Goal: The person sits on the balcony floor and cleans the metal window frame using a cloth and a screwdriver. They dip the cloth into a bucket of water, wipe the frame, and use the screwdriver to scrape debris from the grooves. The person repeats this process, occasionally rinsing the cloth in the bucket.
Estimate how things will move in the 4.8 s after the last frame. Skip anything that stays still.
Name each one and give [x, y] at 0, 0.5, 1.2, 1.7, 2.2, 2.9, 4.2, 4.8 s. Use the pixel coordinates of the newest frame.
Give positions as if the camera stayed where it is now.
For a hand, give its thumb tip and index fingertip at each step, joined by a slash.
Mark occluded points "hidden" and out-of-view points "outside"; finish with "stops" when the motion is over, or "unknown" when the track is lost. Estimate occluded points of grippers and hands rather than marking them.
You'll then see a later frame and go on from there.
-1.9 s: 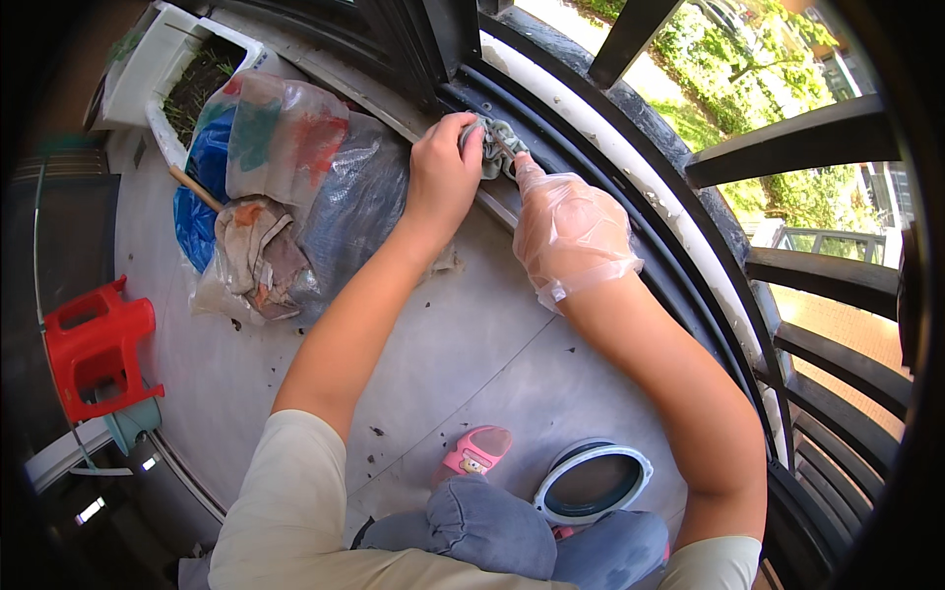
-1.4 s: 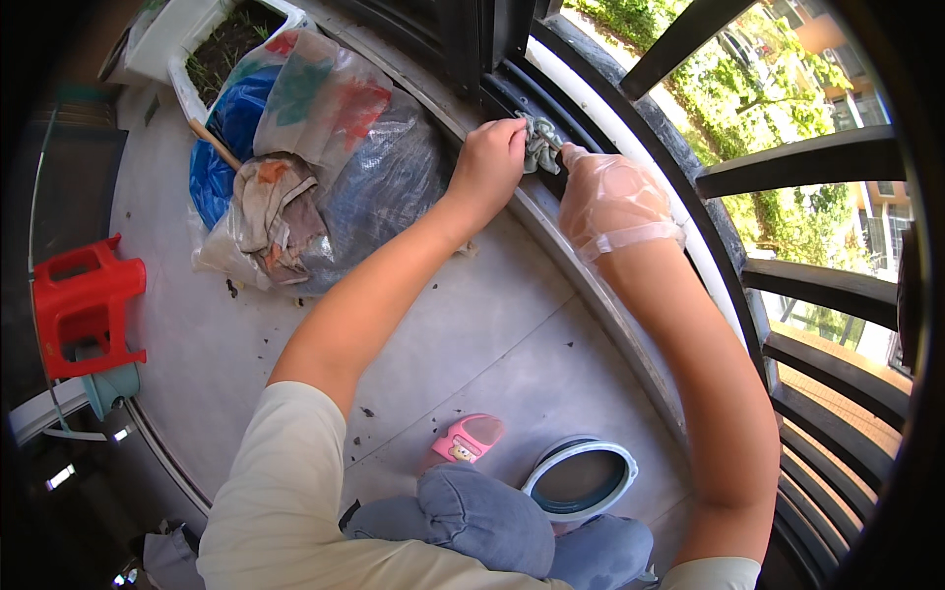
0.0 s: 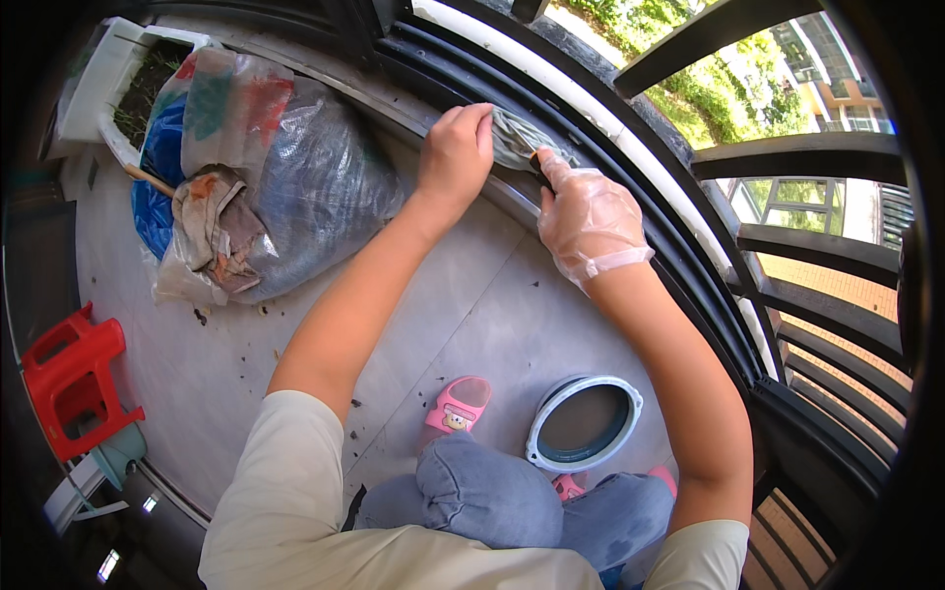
gray-green cloth: [517, 140] [535, 154] [542, 158] [541, 150] [537, 155] [531, 141] [517, 136] [508, 132]
black and orange screwdriver: [539, 167] [643, 226] [621, 223] [620, 223] [611, 219] [618, 221] [599, 210] [585, 191]
left hand: [491, 120]/[493, 111] [497, 135]/[500, 123] [520, 144]/[522, 128] [551, 165]/[540, 133] [531, 152]/[526, 144] [531, 146]/[526, 134] [519, 137]/[508, 123] [508, 125]/[492, 119]
right hand: [556, 193]/[550, 160] [652, 267]/[653, 220] [635, 260]/[632, 222] [630, 259]/[627, 222] [624, 251]/[618, 215] [635, 250]/[628, 217] [616, 240]/[610, 207] [601, 221]/[595, 187]

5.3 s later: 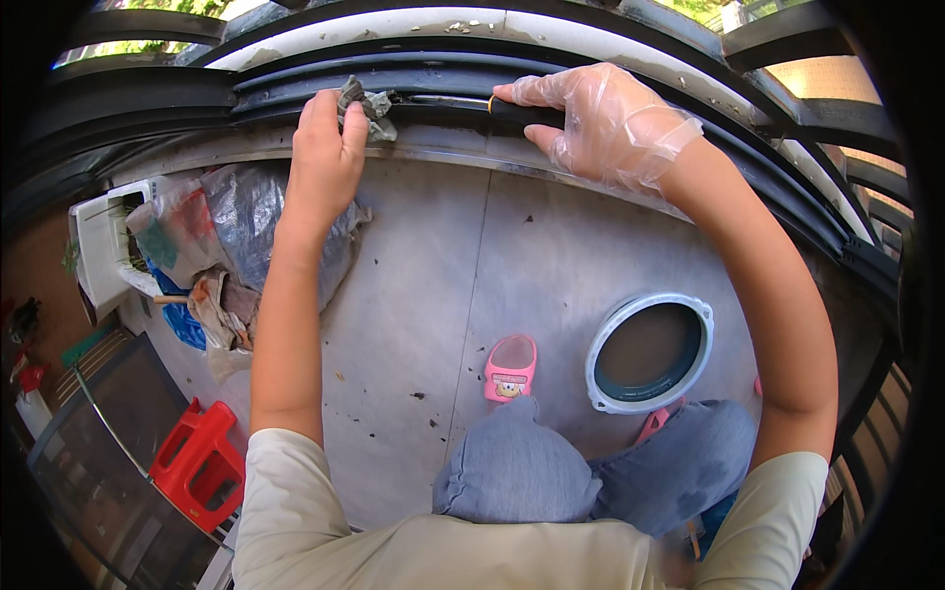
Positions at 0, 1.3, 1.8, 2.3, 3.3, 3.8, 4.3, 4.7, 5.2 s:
gray-green cloth: [369, 112] hidden outside outside [318, 106] [640, 358] stops
black and orange screwdriver: [492, 105] [443, 30] [571, 87] outside [537, 170] [741, 302] [672, 283] [519, 115] [491, 121]
left hand: [354, 104]/[343, 105] outside outside outside [205, 127]/[247, 76] [640, 370]/[646, 358] [350, 140]/[360, 123] [368, 123]/[373, 98] [368, 129]/[372, 99]
right hand: [537, 121]/[504, 89] [482, 68]/[482, 30] [593, 139]/[587, 89] outside [559, 220]/[560, 183] [739, 349]/[744, 312] [687, 340]/[688, 288] [569, 156]/[555, 109] [522, 159]/[521, 117]

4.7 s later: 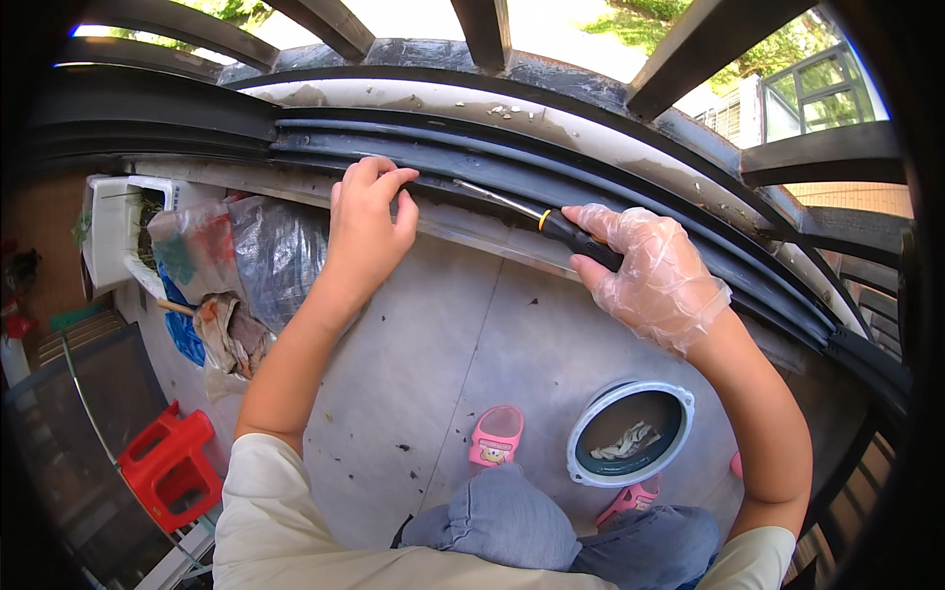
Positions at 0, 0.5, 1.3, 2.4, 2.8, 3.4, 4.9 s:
black and orange screwdriver: [545, 220] [517, 218] [534, 213] [514, 210] [514, 211] [506, 202] [507, 200]
left hand: [401, 194]/[409, 170] [400, 200]/[408, 172] [391, 204]/[402, 173] [393, 210]/[409, 181] [393, 210]/[409, 178] [382, 204]/[405, 174] [383, 204]/[400, 176]
right hand: [583, 265]/[578, 218] [541, 260]/[545, 218] [566, 251]/[560, 209] [546, 243]/[543, 206] [547, 243]/[546, 209] [541, 229]/[537, 201] [542, 231]/[533, 194]

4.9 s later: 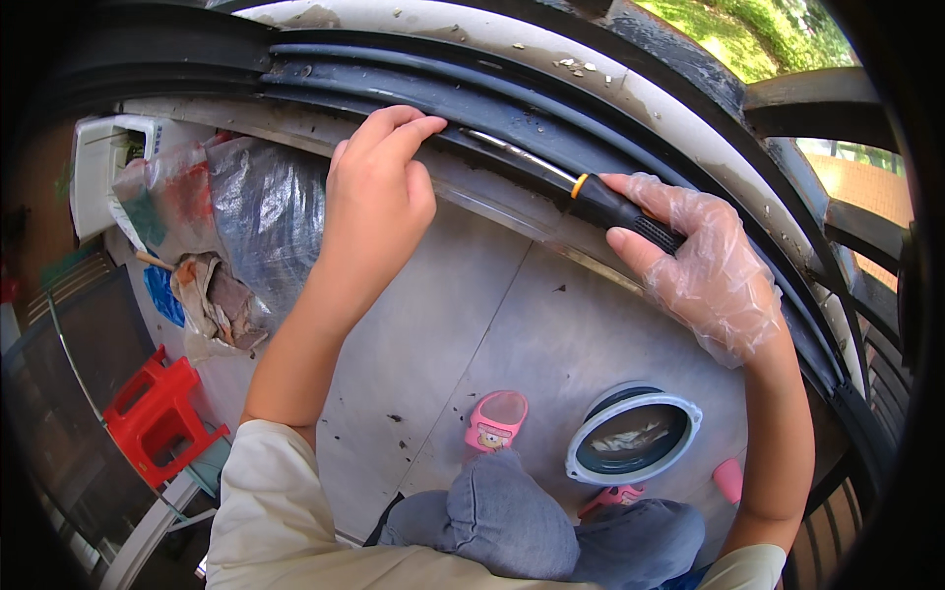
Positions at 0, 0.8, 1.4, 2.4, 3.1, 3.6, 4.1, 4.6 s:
black and orange screwdriver: [579, 186] [620, 180] [594, 190] [798, 95] [601, 204] [599, 209] [658, 159] [660, 224]
left hand: [407, 160]/[435, 126] [368, 179]/[377, 147] [365, 220]/[384, 187] [346, 253]/[368, 218] [414, 96]/[422, 51] [418, 86]/[429, 41] [417, 108]/[470, 67] [424, 107]/[484, 86]
right hand: [620, 238]/[611, 184] [641, 242]/[646, 181] [601, 256]/[622, 204] [808, 54]/[787, 76] [602, 258]/[637, 215] [603, 275]/[633, 221] [696, 215]/[695, 169] [687, 292]/[689, 236]

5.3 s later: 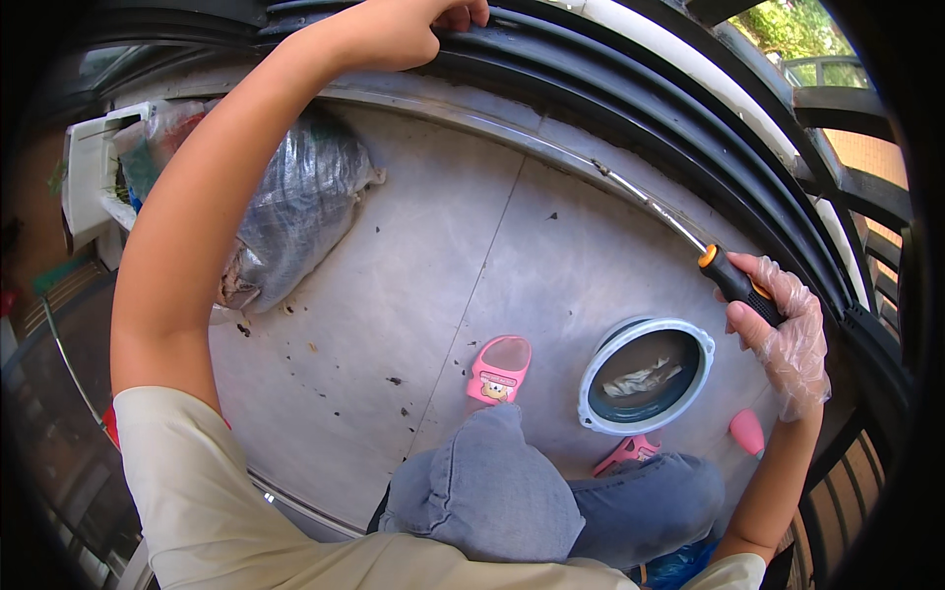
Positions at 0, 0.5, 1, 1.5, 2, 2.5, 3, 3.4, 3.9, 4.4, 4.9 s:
black and orange screwdriver: [709, 257] [597, 133] [545, 95] [548, 93] [539, 84] [529, 82] [525, 76] [523, 73] [521, 70] [688, 43] [705, 20]
left hand: [418, 34]/[475, 21] [393, 35]/[457, 14] [396, 38]/[458, 17] [389, 43]/[455, 25] [380, 39]/[446, 16] [359, 68]/[396, 28] [364, 77]/[399, 37] [367, 72]/[401, 37] [363, 73]/[400, 35] outside outside
right hand: [724, 315]/[729, 262] [632, 200]/[644, 145] [575, 144]/[581, 101] [583, 139]/[580, 94] [581, 129]/[574, 83] [566, 127]/[559, 82] [568, 122]/[562, 76] [563, 108]/[565, 72] [561, 95]/[565, 86] [739, 88]/[702, 72] [722, 36]/[700, 43]

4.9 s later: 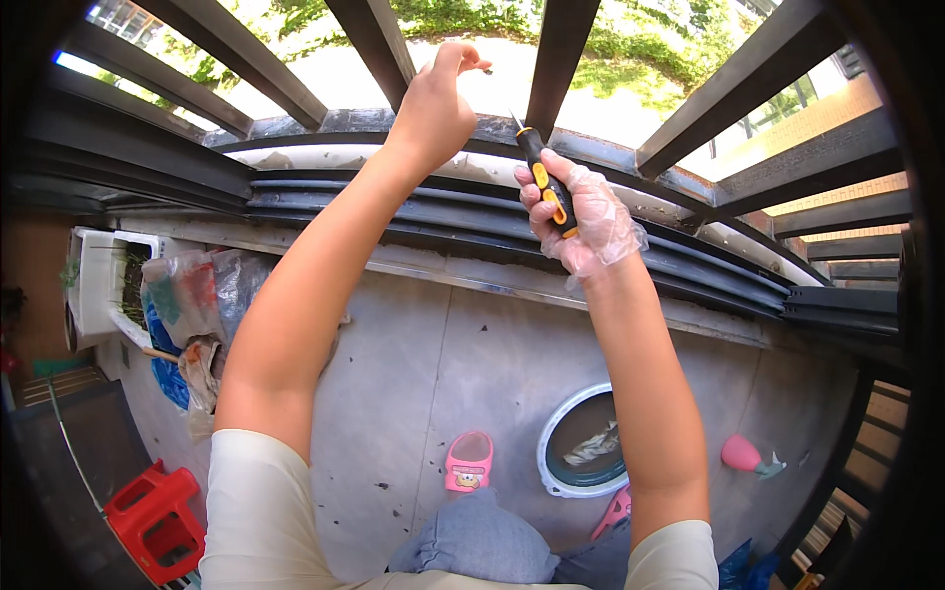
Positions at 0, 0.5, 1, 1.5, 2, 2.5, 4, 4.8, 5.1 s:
black and orange screwdriver: [530, 145] [538, 146] [559, 158] [543, 160] [729, 382] [702, 483] [699, 499] stops
left hand: [451, 90]/[474, 53] [461, 76]/[469, 19] [462, 111]/[491, 57] [455, 113]/[492, 67] [441, 51]/[444, 41] [570, 441]/[584, 445] [594, 440]/[594, 436] [602, 442]/[601, 418] [602, 432]/[599, 423]
right hand: [544, 151]/[532, 165] [552, 160]/[539, 167] [587, 176]/[558, 191] [551, 194]/[550, 176] [724, 411]/[724, 369] [688, 494]/[699, 487] [618, 430]/[604, 427] [612, 441]/[607, 427] [602, 453]/[602, 429]

